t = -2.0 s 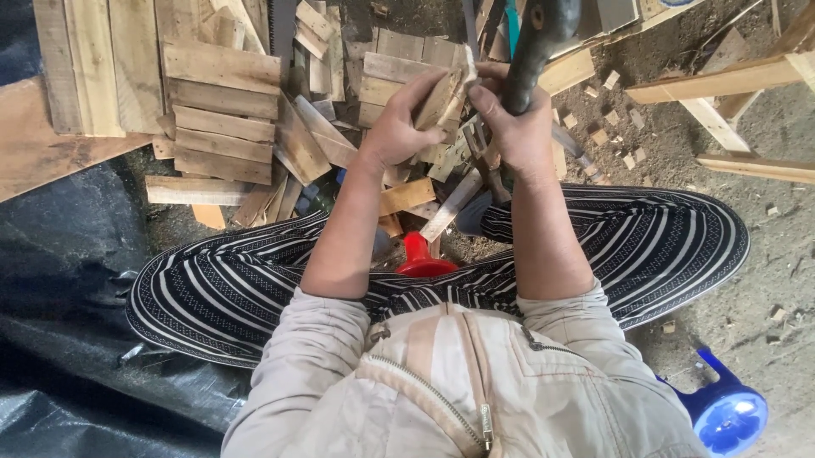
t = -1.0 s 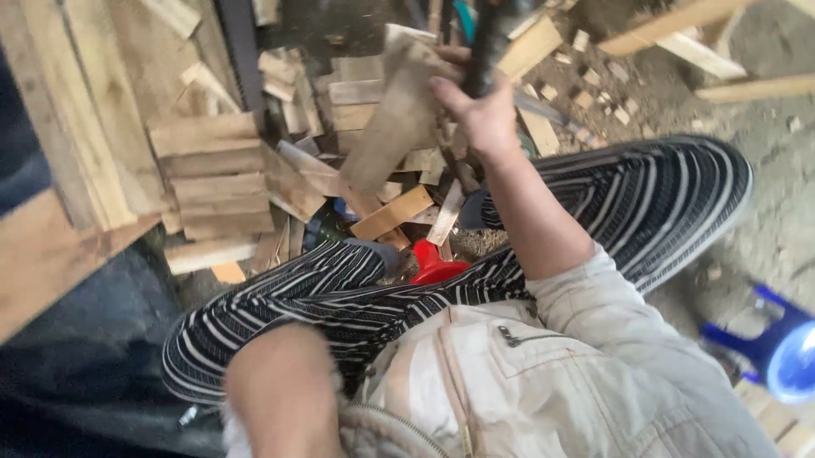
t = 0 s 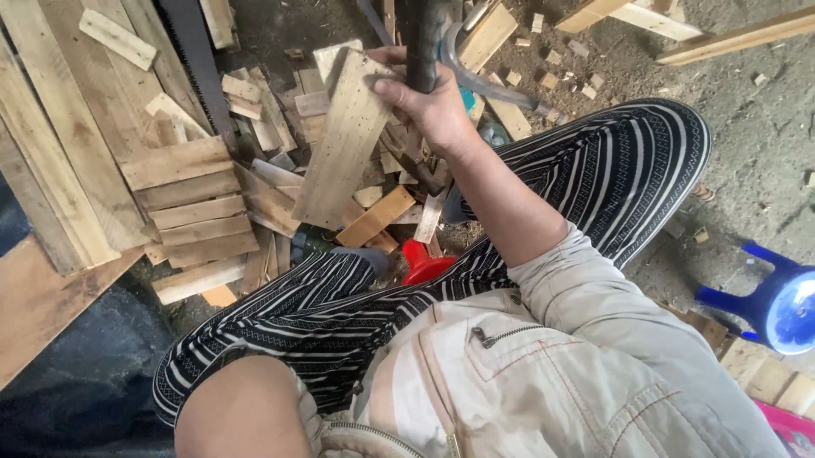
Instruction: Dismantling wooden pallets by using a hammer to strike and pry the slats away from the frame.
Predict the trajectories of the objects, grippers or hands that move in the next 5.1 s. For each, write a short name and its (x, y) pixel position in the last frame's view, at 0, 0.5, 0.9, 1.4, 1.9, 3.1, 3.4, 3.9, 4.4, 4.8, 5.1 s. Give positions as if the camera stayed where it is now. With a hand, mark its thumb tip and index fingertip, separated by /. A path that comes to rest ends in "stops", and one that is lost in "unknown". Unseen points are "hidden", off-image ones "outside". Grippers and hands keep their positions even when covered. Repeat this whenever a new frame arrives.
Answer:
claw hammer with black grip: (422, 83) (449, 72) (441, 85) (476, 66) (435, 97) (426, 101) (407, 109) (418, 114) (392, 120) (406, 105) (415, 100)
wide pale wooden slat: (344, 140) (298, 107) (275, 138) (262, 142) (262, 154) (262, 176) (287, 173) (270, 167) (294, 179) (290, 179) (275, 171)
narrow wooden slat: (334, 64) (369, 11) (356, 31) (329, 143) (362, 102) (332, 182) (342, 182) (328, 174) (365, 134) (355, 125) (345, 177)
left hand: (246, 263)/(282, 302) (386, 175)/(366, 173) (366, 143)/(333, 150) (302, 141)/(320, 165) (338, 155)/(333, 169) (324, 185)/(317, 165) (322, 189)/(313, 174) (317, 176)/(309, 191) (317, 162)/(310, 182) (333, 172)/(327, 197) (336, 174)/(332, 203)
right hand: (377, 92)/(376, 57) (409, 71)/(412, 37) (399, 81)/(413, 35) (443, 55)/(426, 33) (383, 101)/(386, 79) (383, 107)/(379, 105) (367, 110)/(368, 107) (379, 119)/(384, 120) (353, 123)/(363, 126) (371, 97)/(376, 97) (379, 90)/(385, 101)

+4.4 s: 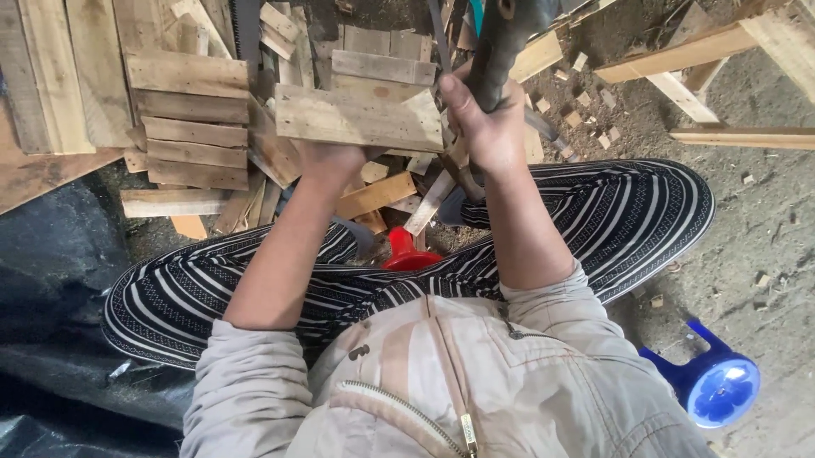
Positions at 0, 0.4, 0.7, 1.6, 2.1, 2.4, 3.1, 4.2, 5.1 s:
claw hammer with black grip: (485, 94) (505, 84) (518, 82) (572, 73) (585, 70) (563, 73) (545, 75) (513, 79) (451, 133)
wide pale wooden slat: (359, 120) (356, 118) (344, 104) (397, 128) (390, 85) (390, 85) hidden hidden hidden
narrow wooden slat: (418, 104) (412, 91) (382, 140) (407, 150) (416, 125) (386, 118) (385, 127) (384, 139) (337, 118)
left hand: (361, 115)/(346, 133) (375, 130)/(357, 153) (376, 133)/(359, 162) (384, 154)/(372, 167) (397, 133)/(390, 146) (384, 126)/(404, 137) (375, 138)/(401, 133) (386, 145)/(378, 115) (304, 108)/(309, 107)
right hand: (446, 83)/(451, 90) (477, 63)/(476, 66) (490, 59)/(485, 74) (556, 42)/(552, 52) (578, 43)/(577, 54) (550, 46)/(547, 59) (534, 51)/(519, 73) (485, 68)/(475, 72) (445, 111)/(436, 113)

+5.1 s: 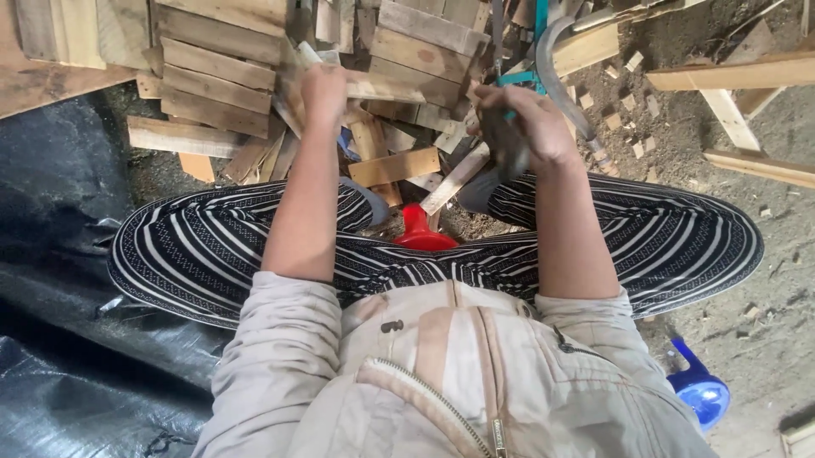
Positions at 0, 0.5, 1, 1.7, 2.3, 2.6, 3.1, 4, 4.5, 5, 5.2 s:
claw hammer with black grip: (500, 127) (488, 181) (453, 132) (472, 132) (466, 148) (480, 131) (482, 127) (477, 128) (461, 123) (452, 135) (456, 135)
narrow wooden slat: (372, 88) (372, 71) (353, 50) (368, 70) (392, 111) (402, 114) (403, 116) (401, 114) (389, 98) (381, 86) (382, 81)
left hand: (340, 72)/(343, 71) (330, 51)/(346, 56) (325, 31)/(337, 34) (323, 50)/(333, 49) (373, 126)/(359, 120) (387, 122)/(380, 141) (389, 122)/(385, 148) (383, 120)/(377, 144) (371, 95)/(356, 106) (362, 70)/(361, 83) (362, 59)/(360, 71)
right hand: (499, 102)/(489, 103) (475, 158)/(477, 127) (440, 130)/(442, 90) (455, 115)/(464, 74) (459, 111)/(472, 82) (476, 96)/(490, 68) (477, 95)/(491, 57) (468, 99)/(480, 59) (446, 118)/(441, 65) (439, 125)/(429, 87) (442, 129)/(433, 88)

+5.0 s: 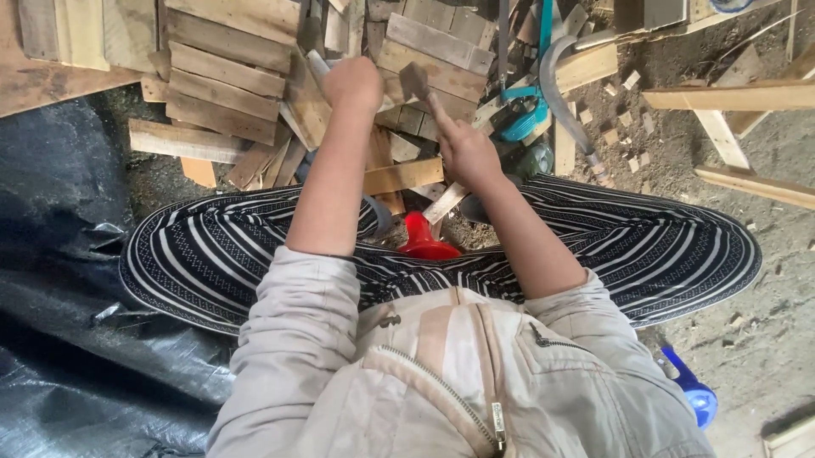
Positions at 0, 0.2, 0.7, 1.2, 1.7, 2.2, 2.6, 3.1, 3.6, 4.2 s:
claw hammer with black grip: (456, 142) (460, 143) (477, 136) (479, 128) (481, 131) (466, 155) (465, 130) (464, 136) (458, 143) (462, 160)
narrow wooden slat: (386, 92) (387, 87) (382, 92) (389, 104) (392, 106) (396, 109) (387, 93) (392, 89) (401, 98) (391, 106)
left hand: (368, 76)/(366, 88) (368, 64)/(366, 76) (369, 77)/(346, 74) (370, 96)/(351, 113) (371, 96)/(355, 114) (374, 98)/(359, 117) (375, 83)/(351, 82) (366, 66)/(356, 78) (382, 95)/(373, 104) (373, 100)/(358, 109)
right hand: (443, 133)/(435, 94) (446, 136)/(439, 96) (462, 128)/(468, 76) (464, 96)/(480, 51) (468, 89)/(482, 51) (448, 119)/(451, 83) (450, 127)/(456, 73) (449, 131)/(453, 82) (451, 117)/(452, 71) (447, 131)/(454, 97)

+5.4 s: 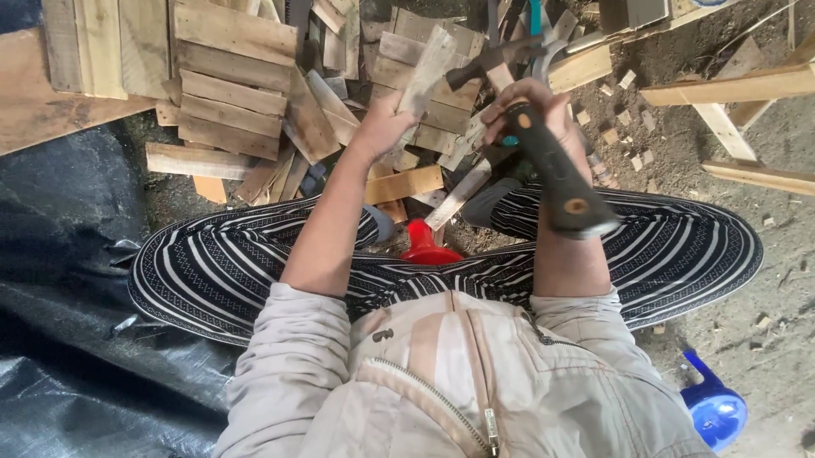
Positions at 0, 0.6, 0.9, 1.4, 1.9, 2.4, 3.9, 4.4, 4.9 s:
claw hammer with black grip: (522, 121) (584, 104) (639, 106) (651, 111) (669, 139) (678, 176) (538, 209) (531, 212) (636, 241)
narrow wooden slat: (423, 84) (424, 99) (450, 120) (460, 135) (464, 159) (477, 193) (439, 236) (402, 194) (411, 184)
left hand: (411, 121)/(419, 94) (424, 133)/(429, 114) (440, 153)/(448, 116) (445, 170)/(464, 134) (465, 159)/(486, 165) (468, 189)/(516, 196) (423, 234)/(469, 245) (425, 213)/(408, 204) (483, 172)/(495, 168)
right hand: (569, 101)/(504, 106) (548, 85)/(551, 92) (621, 85)/(612, 89) (648, 88)/(615, 111) (706, 113)/(668, 134) (768, 172)/(699, 169) (595, 158)/(624, 141) (596, 228)/(643, 229) (726, 286)/(807, 328)

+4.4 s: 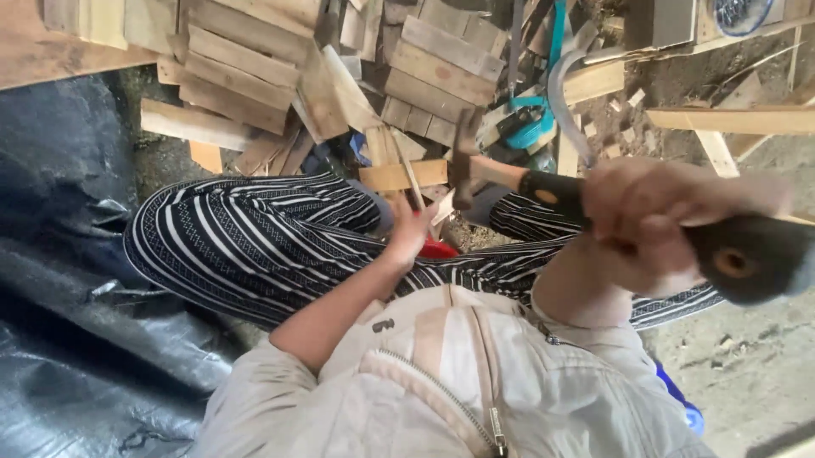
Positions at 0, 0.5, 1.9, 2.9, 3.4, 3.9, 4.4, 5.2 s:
claw hammer with black grip: (573, 197) (659, 244) (641, 189) (639, 177) (568, 196) (507, 151) (494, 183) (492, 135)
wide pale wooden slat: hidden hidden outside outside (428, 94) (416, 97) (422, 91) (423, 92)
left hand: (433, 201)/(415, 192) (501, 165)/(513, 163) outside (450, 12)/outside (418, 111)/(400, 98) (406, 115)/(389, 114) (408, 112)/(393, 110) (414, 109)/(398, 110)
right hand: (637, 220)/(696, 221) (742, 296)/outside (708, 210)/(737, 187) (690, 202)/(719, 174) (608, 177)/(612, 174) (511, 184)/(517, 148) (542, 211)/(510, 203) (479, 159)/(495, 131)

